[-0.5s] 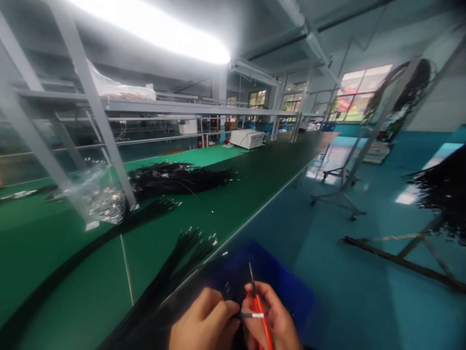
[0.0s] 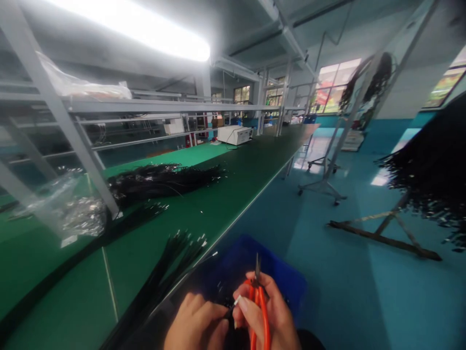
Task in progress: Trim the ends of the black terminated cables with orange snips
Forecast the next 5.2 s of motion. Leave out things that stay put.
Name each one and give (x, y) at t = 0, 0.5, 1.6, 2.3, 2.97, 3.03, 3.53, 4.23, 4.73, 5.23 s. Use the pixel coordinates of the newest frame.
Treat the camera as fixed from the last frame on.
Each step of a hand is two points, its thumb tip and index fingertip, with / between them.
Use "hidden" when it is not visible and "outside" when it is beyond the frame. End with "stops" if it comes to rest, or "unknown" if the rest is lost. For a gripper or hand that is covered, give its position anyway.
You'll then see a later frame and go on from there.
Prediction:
orange-handled snips: (258, 292) (245, 292) (234, 288) (231, 285) (230, 280) (230, 277) (236, 282) (236, 290) (222, 307) (227, 306)
black terminated cable: (229, 311) (222, 306) (211, 304) (209, 298) (207, 298) (207, 298) (210, 300) (211, 301) (208, 300) (206, 297)
right hand: (241, 292)/(249, 277) (228, 295)/(238, 280) (221, 292)/(224, 280) (219, 289)/(223, 276) (215, 285)/(221, 270) (214, 284)/(222, 267) (216, 284)/(228, 268) (219, 287)/(230, 270) (215, 296)/(218, 282) (219, 294)/(222, 281)

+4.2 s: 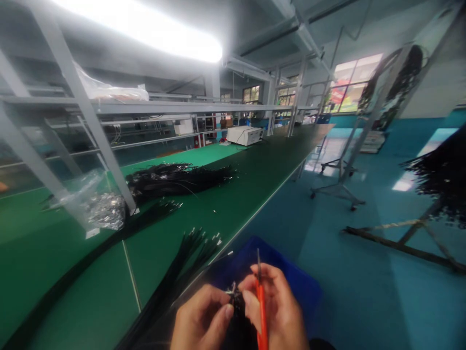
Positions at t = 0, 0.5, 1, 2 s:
orange-handled snips: (260, 290) (247, 305) (252, 305) (255, 277)
left hand: (232, 303)/(231, 309) (232, 302)/(231, 303) (221, 286)/(223, 290) (238, 301)/(234, 306)
right hand: (243, 285)/(252, 269) (239, 294)/(243, 280) (242, 292)/(246, 280) (238, 279)/(247, 261)

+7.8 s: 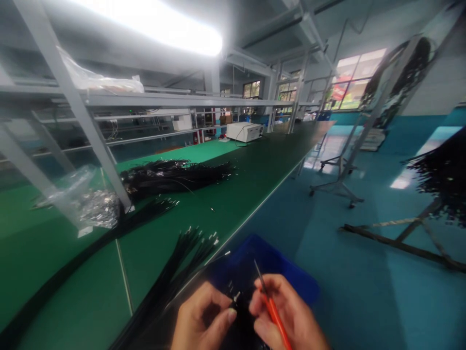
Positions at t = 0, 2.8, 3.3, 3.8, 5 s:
orange-handled snips: (269, 301) hidden hidden (251, 298) (254, 299)
black terminated cable: (233, 304) (222, 305) (256, 334) hidden hidden
left hand: (230, 308)/(228, 316) (223, 312)/(223, 318) (254, 346)/(253, 340) (157, 308)/(164, 313) (230, 314)/(234, 317)

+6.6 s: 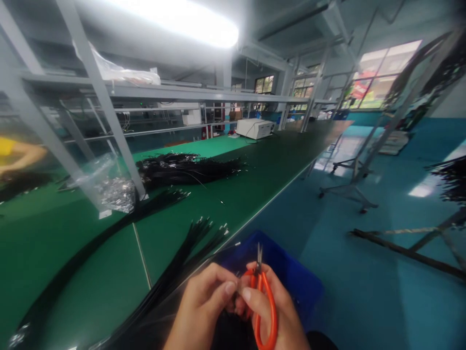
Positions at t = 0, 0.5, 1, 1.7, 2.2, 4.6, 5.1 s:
left hand: (238, 280)/(239, 293) (237, 279)/(233, 288) (227, 282)/(237, 276) (240, 292)/(241, 300) (241, 289)/(241, 295) (236, 285)/(232, 286) (239, 288)/(236, 292)

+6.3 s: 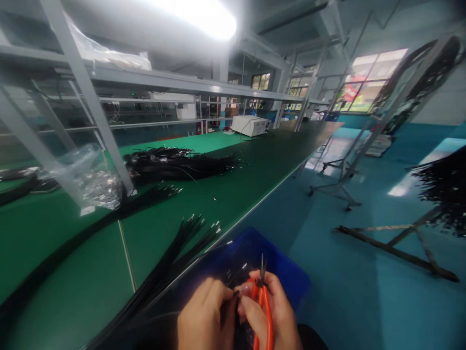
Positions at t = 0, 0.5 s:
right hand: (238, 289)/(253, 275) (243, 279)/(253, 268)

